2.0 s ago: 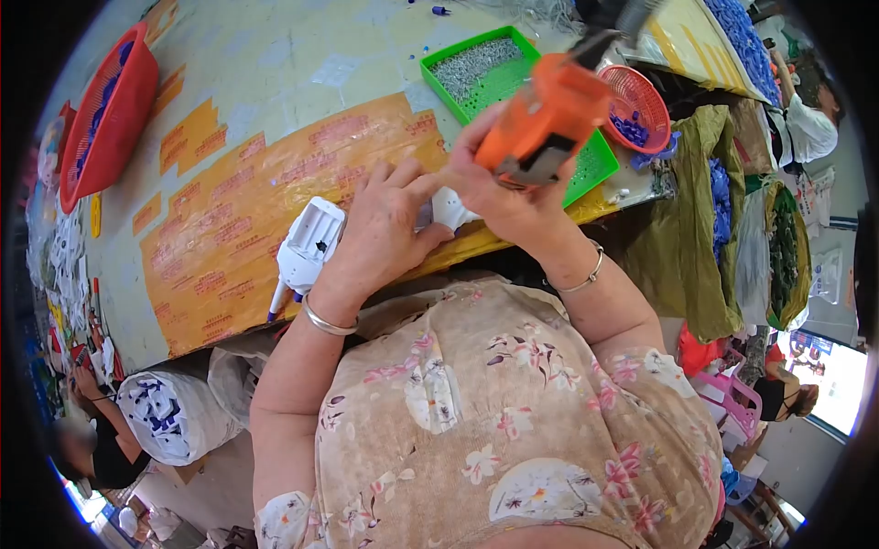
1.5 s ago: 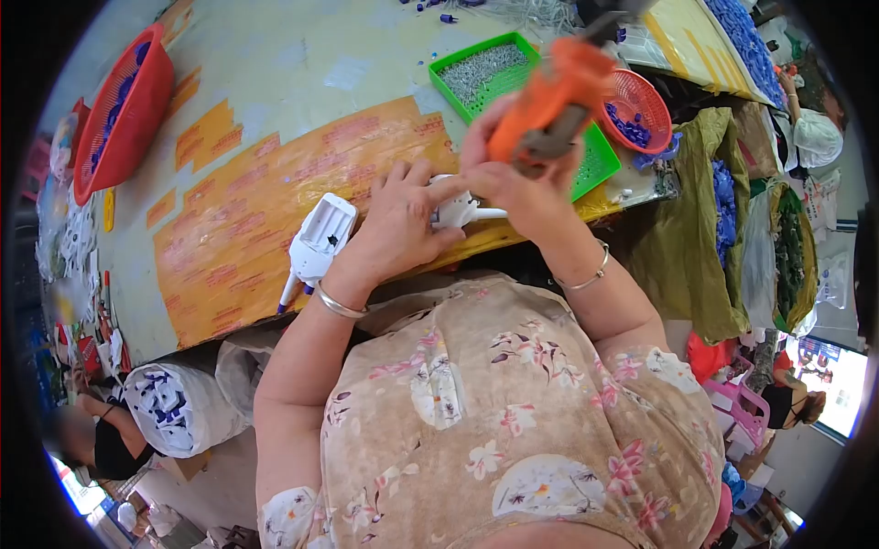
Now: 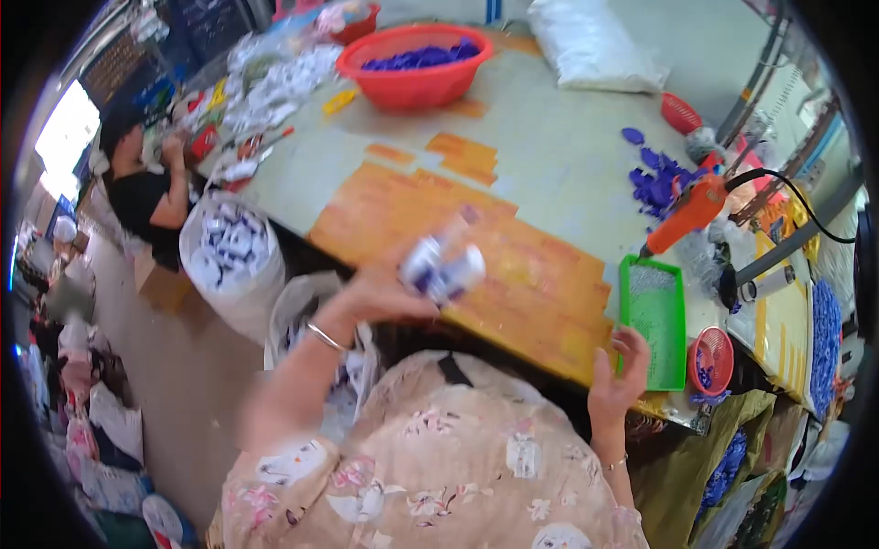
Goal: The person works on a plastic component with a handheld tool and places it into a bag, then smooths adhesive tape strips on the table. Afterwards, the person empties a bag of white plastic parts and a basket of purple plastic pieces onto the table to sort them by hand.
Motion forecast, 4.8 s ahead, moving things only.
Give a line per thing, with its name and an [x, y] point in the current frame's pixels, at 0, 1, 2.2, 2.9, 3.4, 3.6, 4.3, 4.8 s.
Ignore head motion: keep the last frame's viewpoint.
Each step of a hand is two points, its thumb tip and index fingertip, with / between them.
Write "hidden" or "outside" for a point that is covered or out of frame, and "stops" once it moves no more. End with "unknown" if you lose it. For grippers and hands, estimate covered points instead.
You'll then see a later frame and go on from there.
green tray of screws: [652, 323] [652, 323] [655, 328] [672, 300] stops
left hand: [435, 310]/[436, 241] [328, 385]/[306, 391] [490, 282]/[493, 276] [420, 213]/[417, 192] [427, 183]/[407, 162] [426, 182]/[408, 162] [428, 182]/[419, 161] [431, 201]/[415, 184]
right hand: [603, 350]/[629, 329] [554, 357]/[561, 345] [633, 390]/[650, 385] [588, 389]/[602, 385] [509, 353]/[519, 346] [490, 319]/[496, 307] [533, 181]/[540, 176] [529, 161]/[537, 158]

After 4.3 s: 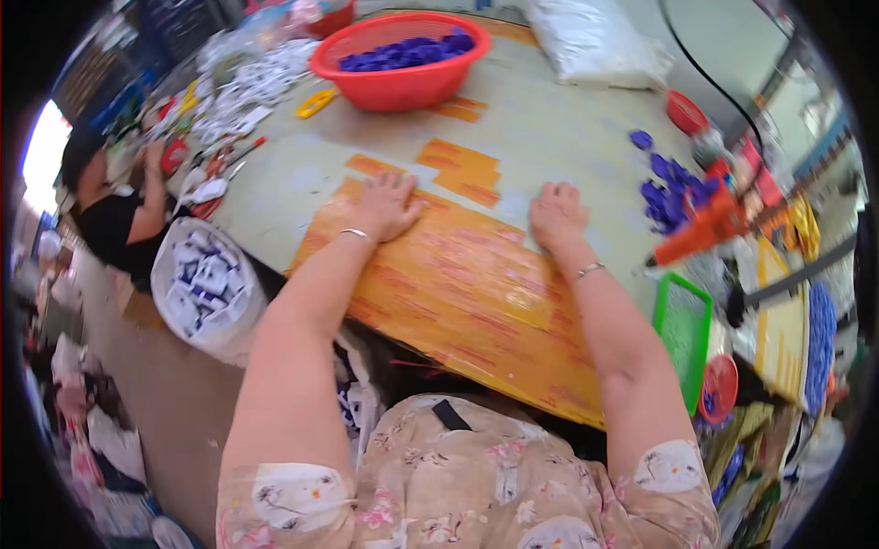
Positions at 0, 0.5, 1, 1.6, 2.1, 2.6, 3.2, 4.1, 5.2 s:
left hand: [421, 204]/[410, 178] [426, 227]/[406, 206] [484, 347]/[473, 291] [473, 340]/[460, 307] [477, 360]/[455, 328] [389, 291]/[385, 256] stops
right hand: [542, 202]/[548, 194] [535, 174]/[543, 169] [534, 191]/[546, 178] [426, 293]/[432, 290] [436, 298]/[433, 300] [529, 225]/[543, 210] [531, 182]/[548, 169] [523, 138]/[539, 130] [519, 144]/[532, 127]

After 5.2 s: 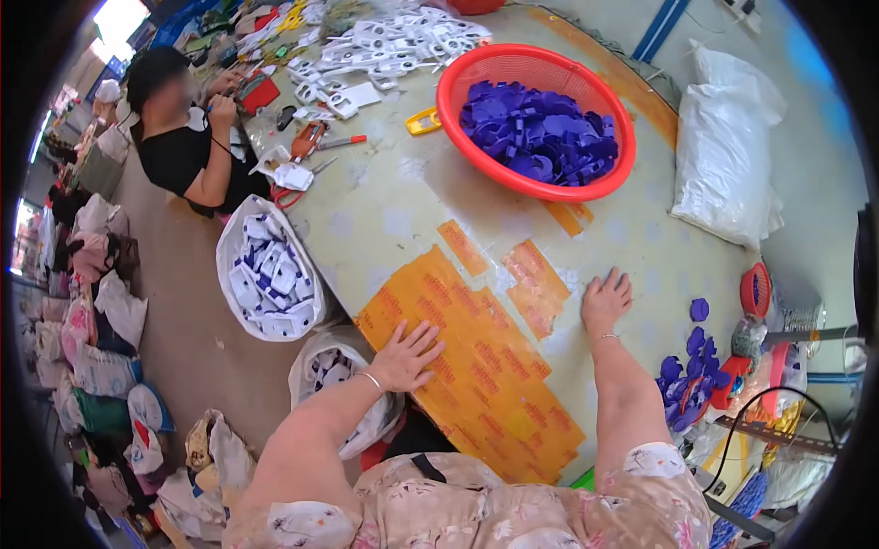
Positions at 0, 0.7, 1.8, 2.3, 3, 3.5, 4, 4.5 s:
right hand: [596, 282]/[617, 271] [596, 281]/[617, 269] [596, 282]/[617, 269] [597, 282]/[618, 269] [598, 281]/[618, 269] [599, 282]/[618, 269] [600, 283]/[618, 270] [608, 260]/[602, 262]

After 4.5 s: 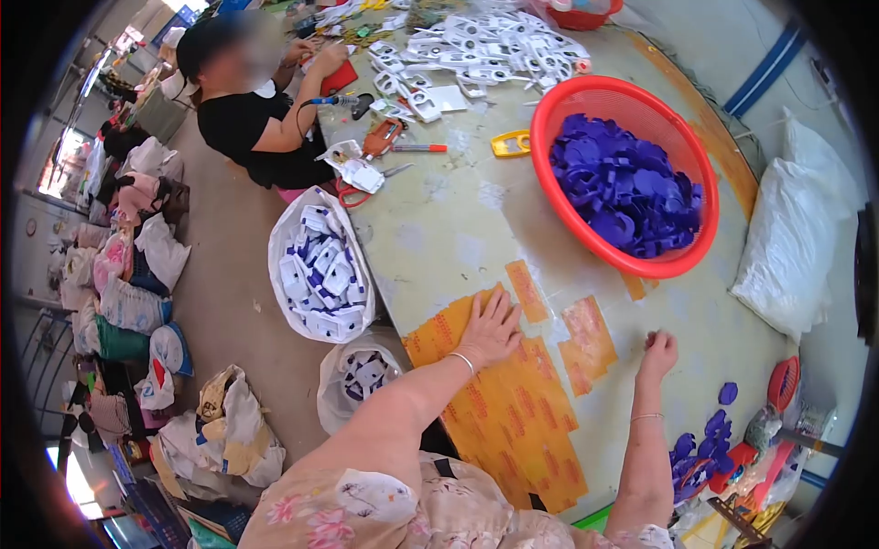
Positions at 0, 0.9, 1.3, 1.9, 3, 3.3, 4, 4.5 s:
large red basket of purple pieces: [624, 177] [624, 177] [624, 177] [624, 177] [623, 178] [631, 195] [706, 221] [704, 221]
right hand: [661, 332]/[654, 332] [550, 347]/[556, 359] [549, 347]/[555, 357] [550, 347]/[556, 356] [593, 257]/[610, 247] [594, 274]/[616, 272] [665, 257]/[682, 265] [662, 256]/[680, 266]

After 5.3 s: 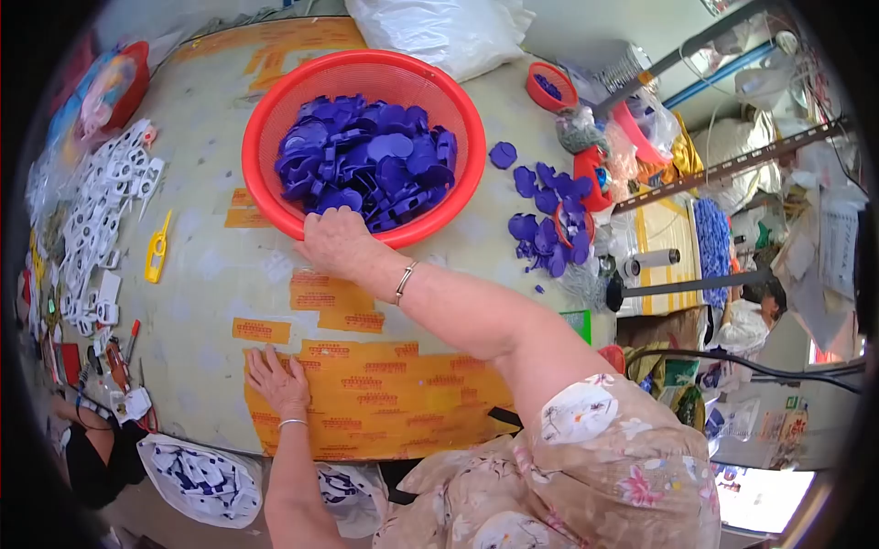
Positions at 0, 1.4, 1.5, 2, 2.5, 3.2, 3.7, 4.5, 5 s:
large red basket of purple pieces: [364, 148] [298, 68] stops
large white sack: hidden hidden hidden hidden hidden hidden [85, 284] [67, 325] [115, 343]
batch of white plastic parts: hidden hidden hidden hidden hidden hidden [74, 371] [108, 314] [170, 347]
right hand: [298, 250]/[320, 234] [275, 126]/[287, 102] [259, 137]/[252, 110] [327, 244]/[319, 221] [326, 243]/[318, 221] [329, 244]/[323, 221] [328, 243]/[322, 220] [215, 261]/[221, 224] [182, 248]/[179, 250]

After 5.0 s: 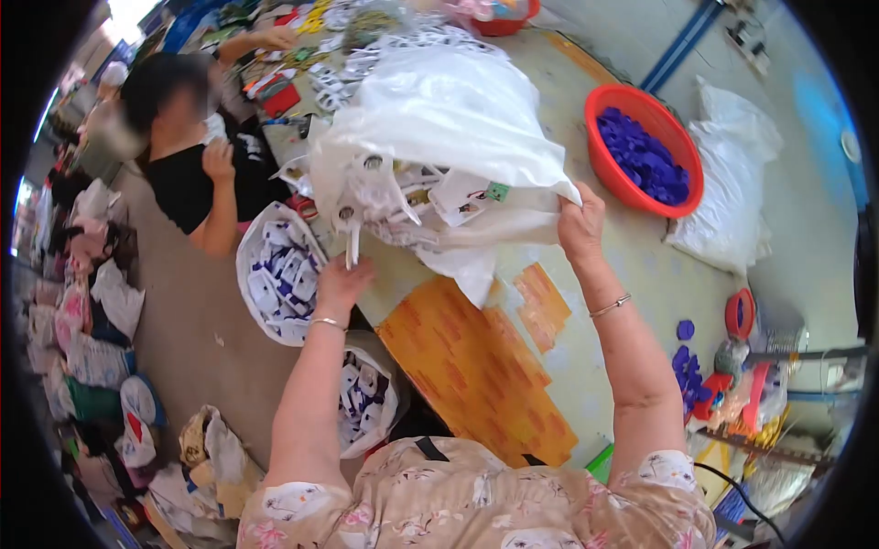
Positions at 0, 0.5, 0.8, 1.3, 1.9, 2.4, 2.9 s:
large white sack: [439, 158] [544, 258] [573, 282] [565, 289] [575, 269] [638, 281] [705, 279]
batch of white plastic parts: [405, 199] [478, 386] [494, 411] [517, 414] stops
left hand: [342, 247]/[351, 240] [443, 320]/[458, 317] [496, 316]/[509, 320] [471, 319]/[465, 312] [466, 199]/[478, 203] [543, 220]/[545, 223] [721, 183]/[713, 182]
right hand: [560, 190]/[554, 187] [606, 345]/[606, 332] [618, 375]/[620, 366] [648, 381]/[651, 377] [640, 210]/[627, 220] [715, 253]/[708, 237] [782, 288]/[770, 271]

